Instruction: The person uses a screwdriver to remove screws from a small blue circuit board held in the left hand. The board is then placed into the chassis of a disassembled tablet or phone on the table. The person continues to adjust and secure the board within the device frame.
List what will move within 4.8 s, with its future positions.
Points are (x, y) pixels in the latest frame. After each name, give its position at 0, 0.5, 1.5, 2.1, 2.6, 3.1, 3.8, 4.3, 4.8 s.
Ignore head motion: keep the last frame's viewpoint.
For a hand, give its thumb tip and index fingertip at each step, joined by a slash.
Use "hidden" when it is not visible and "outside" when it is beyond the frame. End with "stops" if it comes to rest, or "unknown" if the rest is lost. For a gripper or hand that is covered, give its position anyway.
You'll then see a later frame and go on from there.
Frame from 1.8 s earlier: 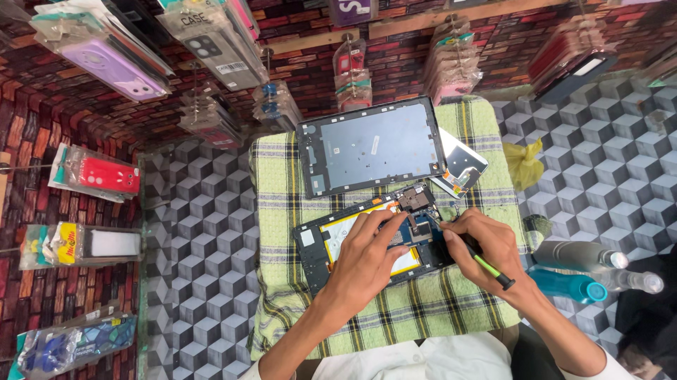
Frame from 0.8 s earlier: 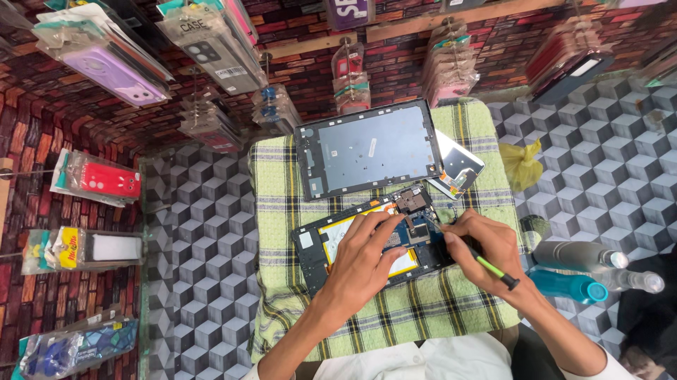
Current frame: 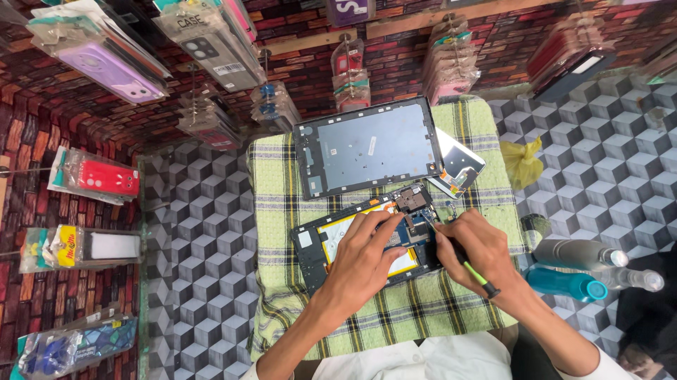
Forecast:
right hand: (439, 233)/(444, 233) (430, 236)/(431, 229) (442, 236)/(444, 232) (434, 238)/(436, 236) (440, 237)/(444, 240) (448, 238)/(453, 240) (440, 238)/(445, 239) (438, 243)/(441, 239) (444, 240)/(447, 235)

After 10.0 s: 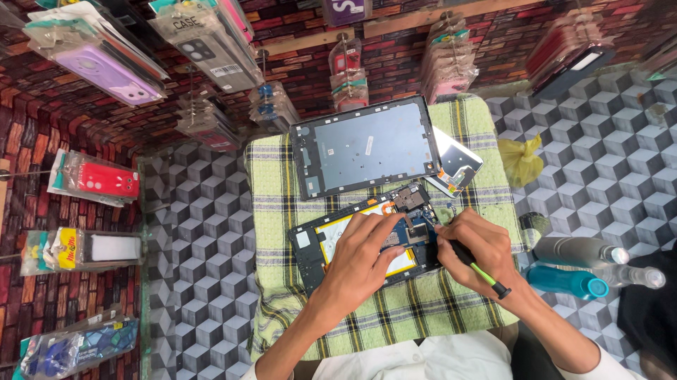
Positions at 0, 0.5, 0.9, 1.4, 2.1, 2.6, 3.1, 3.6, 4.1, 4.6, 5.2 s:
green and black screwdriver: (469, 261) (465, 262) (460, 264) (473, 261) (470, 263) (467, 262) (466, 261) (457, 264) (451, 267) (450, 262) (459, 251)
right hand: (443, 237)/(447, 235) (441, 236)/(444, 234) (438, 238)/(442, 237) (446, 237)/(453, 235) (444, 238)/(448, 236) (439, 239)/(445, 235) (440, 238)/(443, 233) (435, 234)/(438, 236) (429, 233)/(431, 232) (429, 240)/(424, 230) (443, 237)/(448, 229)

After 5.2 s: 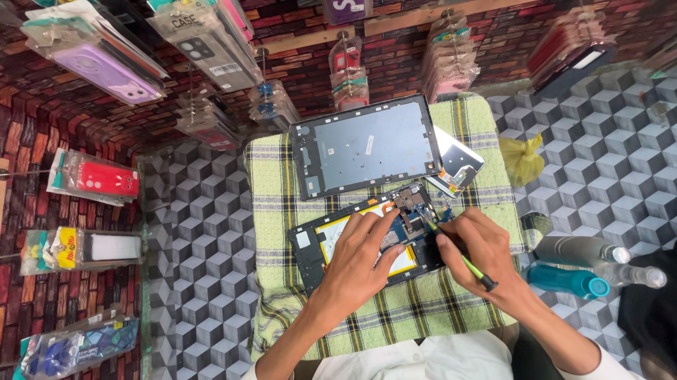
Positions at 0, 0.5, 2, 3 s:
green and black screwdriver: (458, 251) (460, 252) (484, 237) (477, 238)
right hand: (442, 237)/(447, 229) (445, 236)/(447, 226) (464, 219)/(454, 228) (450, 224)/(445, 221)

